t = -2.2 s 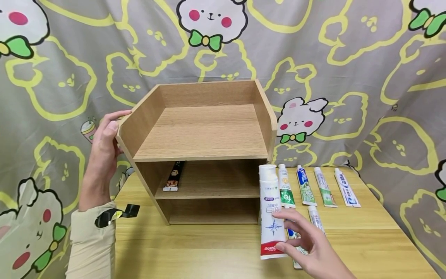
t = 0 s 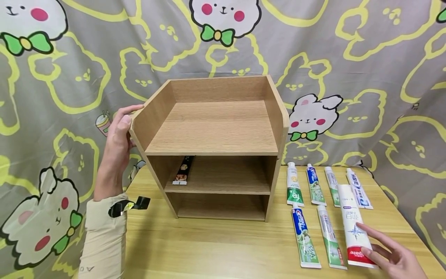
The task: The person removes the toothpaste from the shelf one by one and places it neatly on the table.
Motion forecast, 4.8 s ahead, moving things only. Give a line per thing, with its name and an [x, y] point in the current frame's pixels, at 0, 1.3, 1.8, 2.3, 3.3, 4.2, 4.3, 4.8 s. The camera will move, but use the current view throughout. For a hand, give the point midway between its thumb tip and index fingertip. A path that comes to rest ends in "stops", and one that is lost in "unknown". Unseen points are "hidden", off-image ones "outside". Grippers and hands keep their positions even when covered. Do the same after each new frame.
white and red Colgate toothpaste tube: [353, 226] [353, 239] [355, 240] [356, 240] [362, 236] stops
right hand: [361, 237] [358, 249] [361, 254] [364, 255] [328, 235] [283, 224] [278, 221] [251, 208]

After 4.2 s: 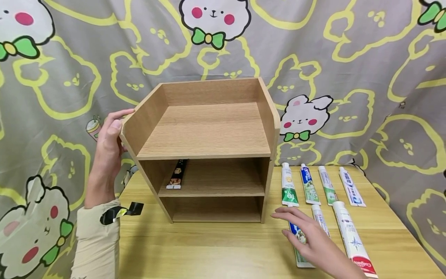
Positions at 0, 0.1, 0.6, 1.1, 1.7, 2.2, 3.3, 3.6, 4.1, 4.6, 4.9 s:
right hand: [278, 225] [272, 222] [245, 210] [219, 197] [196, 182] [182, 172] [172, 178] [172, 178] [174, 174] [177, 176] [177, 177]

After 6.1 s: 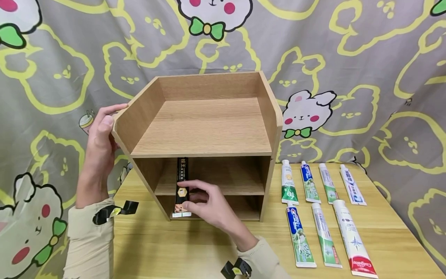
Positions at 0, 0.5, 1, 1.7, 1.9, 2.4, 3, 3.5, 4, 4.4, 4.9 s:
black toothpaste tube: [183, 184] [190, 189] [200, 196] [223, 206] [231, 208] [251, 206] [263, 202] [275, 204] [295, 206] [312, 210] [335, 213]
right hand: [179, 197] [188, 207] [200, 215] [225, 225] [234, 227] [255, 226] [267, 221] [280, 225] [301, 229] [319, 231] [342, 231]

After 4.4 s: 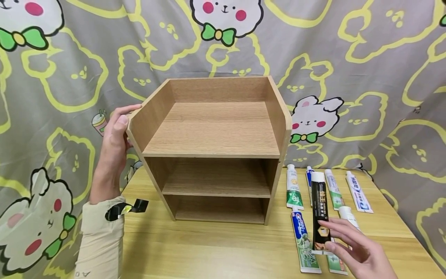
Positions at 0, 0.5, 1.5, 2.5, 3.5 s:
black toothpaste tube: [321, 212] [342, 217] [377, 235] [379, 243] [384, 244]
right hand: [326, 235] [349, 235] [378, 245] [381, 255] unknown

